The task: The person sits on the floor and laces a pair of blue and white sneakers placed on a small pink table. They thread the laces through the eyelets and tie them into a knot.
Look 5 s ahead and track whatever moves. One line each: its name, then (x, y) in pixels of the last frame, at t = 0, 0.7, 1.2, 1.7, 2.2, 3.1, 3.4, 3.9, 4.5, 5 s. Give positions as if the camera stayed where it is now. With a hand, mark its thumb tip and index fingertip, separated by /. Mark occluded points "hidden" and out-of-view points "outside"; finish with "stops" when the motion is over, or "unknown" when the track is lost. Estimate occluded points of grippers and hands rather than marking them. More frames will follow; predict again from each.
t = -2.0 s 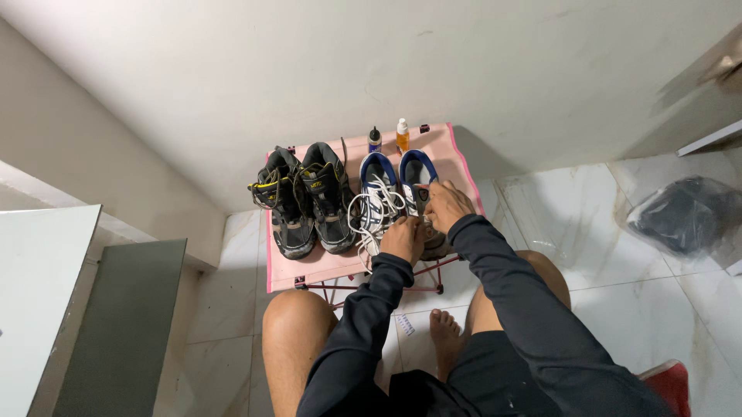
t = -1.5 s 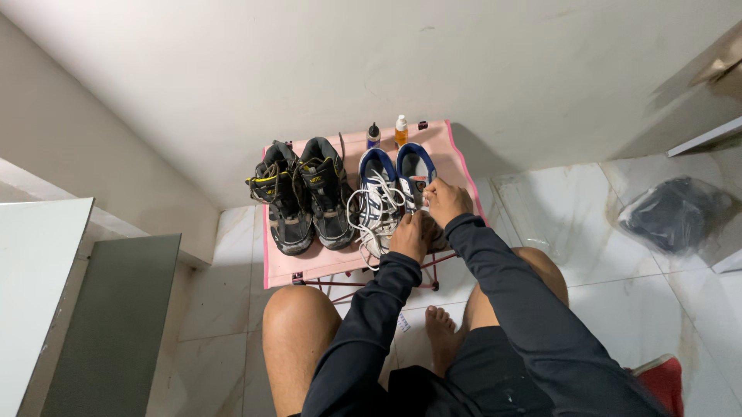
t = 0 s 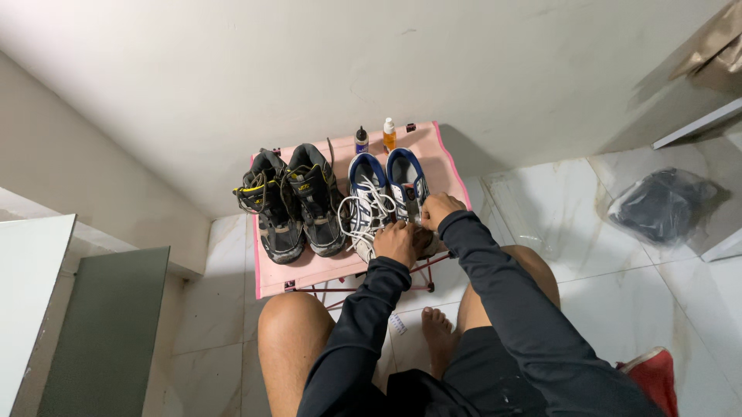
white shoelace: (383, 206) (383, 206) (383, 206) (383, 206) (381, 200) (392, 206) (392, 208) (382, 212) (394, 226) (437, 213)
left hand: (410, 241)/(411, 233) (409, 240)/(411, 234) (406, 237)/(410, 229) (407, 232)/(406, 226) (386, 207)/(385, 208) (384, 200)/(386, 199) (381, 197)/(386, 198) (322, 191)/(324, 189) (371, 190)/(371, 188) (394, 205)/(390, 203)
right hand: (424, 221)/(425, 225) (422, 222)/(420, 223) (421, 219)/(416, 220) (419, 223)/(416, 220) (414, 211)/(407, 209) (408, 203)/(415, 223) (411, 211)/(408, 213) (408, 213)/(410, 220) (397, 183)/(393, 183) (440, 162)/(440, 171)

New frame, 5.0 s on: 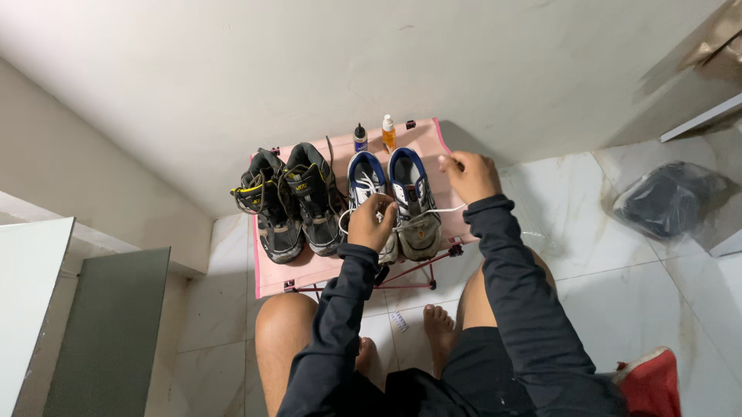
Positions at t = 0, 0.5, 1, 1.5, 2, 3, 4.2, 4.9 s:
white shoelace: (438, 211) (438, 239) (423, 237) (424, 241) (419, 235) (418, 231) (401, 199) (413, 213)
left hand: (395, 204)/(391, 201) (417, 215)/(397, 227) (406, 216)/(403, 223) (410, 218)/(403, 219) (405, 223)/(400, 216) (401, 223)/(395, 223) (411, 224)/(402, 221) (380, 185)/(384, 169)
right hand: (441, 160)/(440, 169) (433, 186)/(433, 182) (420, 218)/(416, 216) (417, 221)/(415, 221) (415, 224)/(411, 221) (420, 201)/(416, 199) (389, 183)/(386, 187) (399, 185)/(395, 183)

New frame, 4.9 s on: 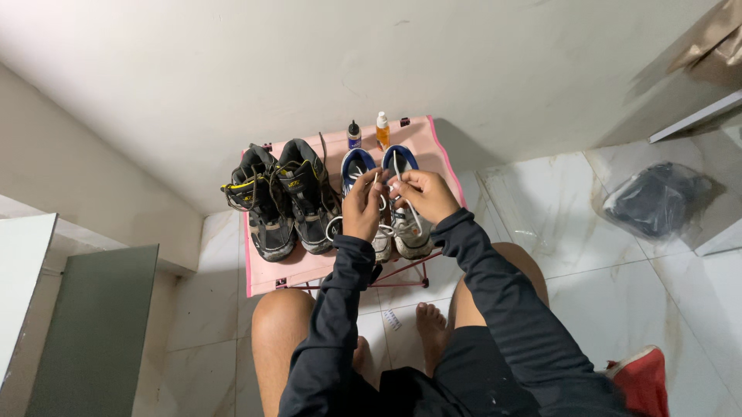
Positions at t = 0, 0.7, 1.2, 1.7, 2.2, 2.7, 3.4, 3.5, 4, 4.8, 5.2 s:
blue and white sneaker: (406, 208) (406, 208) (406, 208) (406, 208) (406, 208) (403, 200) (405, 199) (405, 198) (407, 187) (406, 195) (409, 195)
white shoelace: (408, 212) (385, 210) (359, 207) (394, 209) (401, 226) (396, 237) (392, 205) (394, 204) (402, 210) (421, 225) (412, 205)
left hand: (376, 183)/(379, 167) (376, 179)/(376, 167) (315, 165)/(314, 151) (386, 215)/(387, 213) (372, 184)/(377, 200) (393, 191)/(388, 204) (368, 175)/(377, 201) (369, 176)/(378, 201) (422, 202)/(420, 231) (416, 236)/(411, 268) (390, 207)/(397, 228)
right hand: (394, 183)/(390, 181) (389, 196)/(392, 208) (367, 219)/(373, 233) (389, 217)/(396, 212) (412, 204)/(411, 200) (403, 210)/(403, 212) (400, 213)/(404, 213) (396, 213)/(402, 213) (406, 197)/(405, 202) (402, 210)/(408, 218) (392, 191)/(385, 181)

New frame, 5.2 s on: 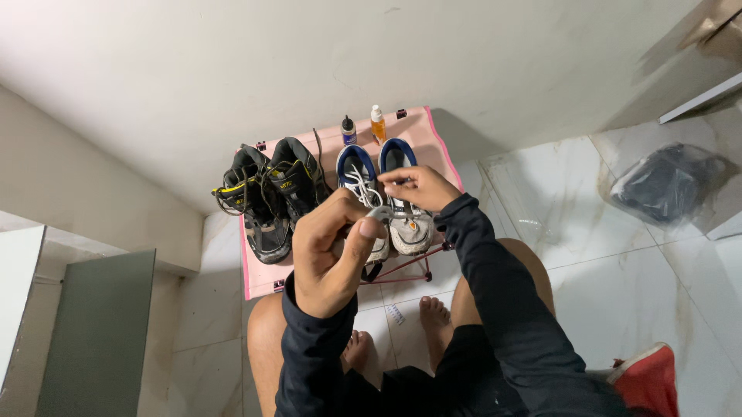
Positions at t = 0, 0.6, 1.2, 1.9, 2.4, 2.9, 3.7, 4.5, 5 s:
white shoelace: (397, 214) (360, 205) (346, 197) (377, 267) (389, 243) (397, 226) (394, 233) (445, 192) (452, 194)
left hand: (372, 218)/(382, 238) (254, 192)/(245, 158) (266, 189)/(241, 140) (351, 183)/(311, 134) (367, 188)/(355, 149) (392, 187)/(397, 181) (400, 185)/(415, 189) (393, 191)/(396, 198) (401, 216)/(408, 217)
right hand: (385, 190)/(379, 179) (409, 181)/(416, 200) (386, 188)/(385, 164) (364, 222)/(376, 233) (384, 170)/(361, 182) (416, 151)/(389, 134) (396, 158)/(393, 150) (537, 145)/(542, 162) (574, 118)/(571, 147)

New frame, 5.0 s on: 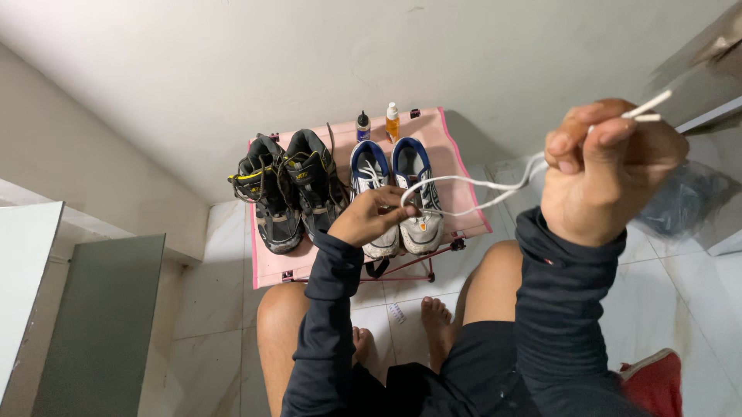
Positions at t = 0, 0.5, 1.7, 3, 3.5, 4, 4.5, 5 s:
white shoelace: (470, 191) (427, 134) (387, 196) (407, 182) (410, 173) (416, 169) (407, 180) (400, 169)
left hand: (414, 213)/(420, 214) (420, 183)/(419, 188) (382, 178)/(379, 184) (407, 226)/(403, 208) (431, 224)/(416, 205) (433, 204)/(437, 205) (357, 167)/(365, 184) (359, 166)/(369, 172)
right hand: (605, 118)/(597, 148) outside/(517, 30) (373, 233)/(396, 218) (390, 192)/(393, 201) (406, 178)/(407, 188) (420, 153)/(415, 153) (433, 155)/(433, 162) (448, 139)/(440, 149)

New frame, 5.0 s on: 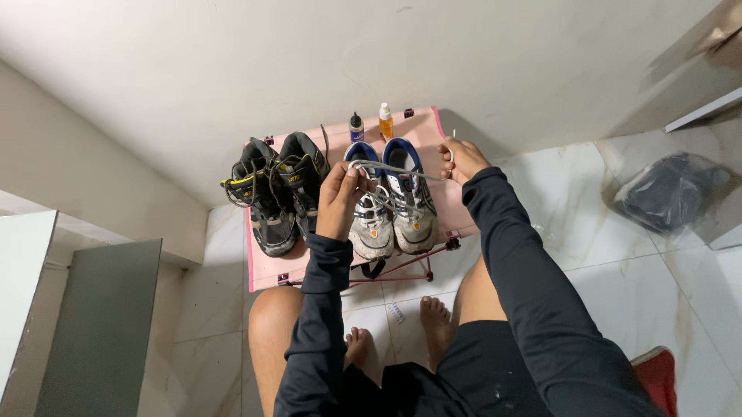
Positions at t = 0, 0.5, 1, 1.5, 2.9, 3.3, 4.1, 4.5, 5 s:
white shoelace: (397, 169) (400, 159) (395, 152) (378, 187) (414, 209) (437, 211) (408, 175) (412, 190) (419, 246)
left hand: (354, 168)/(365, 173) (354, 170)/(364, 175) (354, 164)/(362, 164) (361, 166)/(363, 152) (312, 178)/(314, 169) (408, 208)/(402, 179) (364, 185)/(376, 188) (349, 188)/(357, 189) (381, 196)/(371, 208)
right hand: (445, 139)/(437, 149) (456, 139)/(448, 145) (454, 133)/(446, 136) (391, 181)/(382, 176) (519, 110)/(503, 123) (428, 140)/(415, 142) (475, 130)/(463, 130) (474, 139)/(462, 143) (432, 216)/(430, 214)

